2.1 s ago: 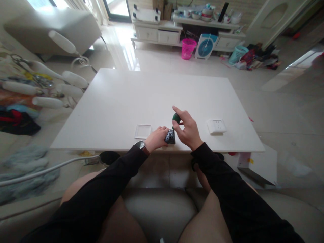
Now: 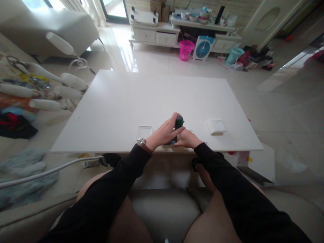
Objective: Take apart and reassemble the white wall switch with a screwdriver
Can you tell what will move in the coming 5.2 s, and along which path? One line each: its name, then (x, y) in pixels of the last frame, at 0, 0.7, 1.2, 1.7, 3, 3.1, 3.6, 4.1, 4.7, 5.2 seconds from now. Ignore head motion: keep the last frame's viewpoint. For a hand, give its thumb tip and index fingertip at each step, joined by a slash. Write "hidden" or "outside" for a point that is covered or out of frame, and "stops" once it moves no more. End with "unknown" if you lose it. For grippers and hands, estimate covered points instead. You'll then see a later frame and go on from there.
left hand: (183, 128)/(182, 122) (184, 126)/(183, 123) (179, 121)/(182, 120) (181, 116)/(181, 120) (185, 126)/(179, 121) (186, 126)/(180, 124) (181, 126)/(179, 123) stops

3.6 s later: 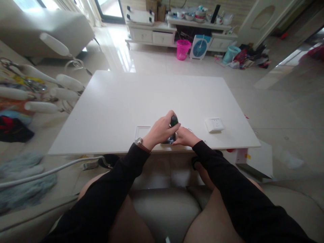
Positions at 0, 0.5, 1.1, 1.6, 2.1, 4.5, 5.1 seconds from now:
right hand: (173, 144)/(172, 132) (172, 146)/(171, 133) (171, 146)/(172, 136) (170, 146)/(172, 137) (170, 146)/(171, 136) (170, 144)/(166, 130) (170, 137)/(169, 120)

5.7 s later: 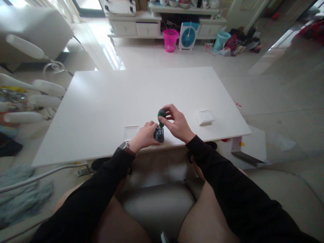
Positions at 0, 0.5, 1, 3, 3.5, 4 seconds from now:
green-handled screwdriver: (161, 117) (158, 118) (156, 115) (151, 115) (155, 114) (159, 116)
right hand: (158, 118)/(161, 113) (155, 120)/(156, 115) (151, 118)/(153, 111) (144, 118)/(148, 110) (149, 117)/(149, 109) (156, 116)/(155, 112)

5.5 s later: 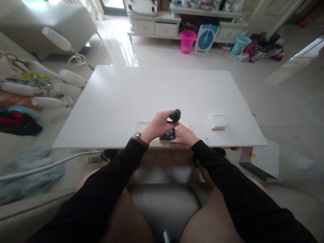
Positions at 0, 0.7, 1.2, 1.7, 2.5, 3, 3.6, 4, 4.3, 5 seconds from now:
green-handled screwdriver: (176, 117) (174, 118) (178, 119) (176, 119) (174, 122) stops
left hand: (179, 124)/(178, 121) (179, 124)/(177, 120) (179, 126)/(181, 116) (183, 120)/(181, 119) (179, 109)/(179, 119) (181, 111)/(179, 117) (183, 112)/(181, 120) (182, 111)/(179, 118) (179, 106)/(183, 117) (179, 108)/(179, 116)

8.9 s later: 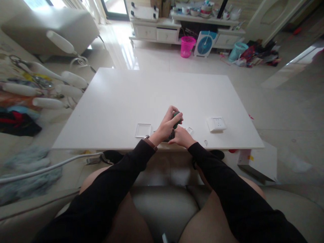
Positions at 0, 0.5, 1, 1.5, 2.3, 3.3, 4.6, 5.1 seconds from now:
green-handled screwdriver: (176, 121) (178, 122) (179, 124) (177, 123) (160, 122) (136, 136) (134, 138) (148, 115)
left hand: (182, 112)/(178, 115) (177, 108)/(183, 120) (182, 111)/(184, 122) (185, 115)/(183, 120) (163, 133)/(161, 124) (161, 142)/(161, 134) (160, 144)/(162, 132) (153, 103)/(152, 103)

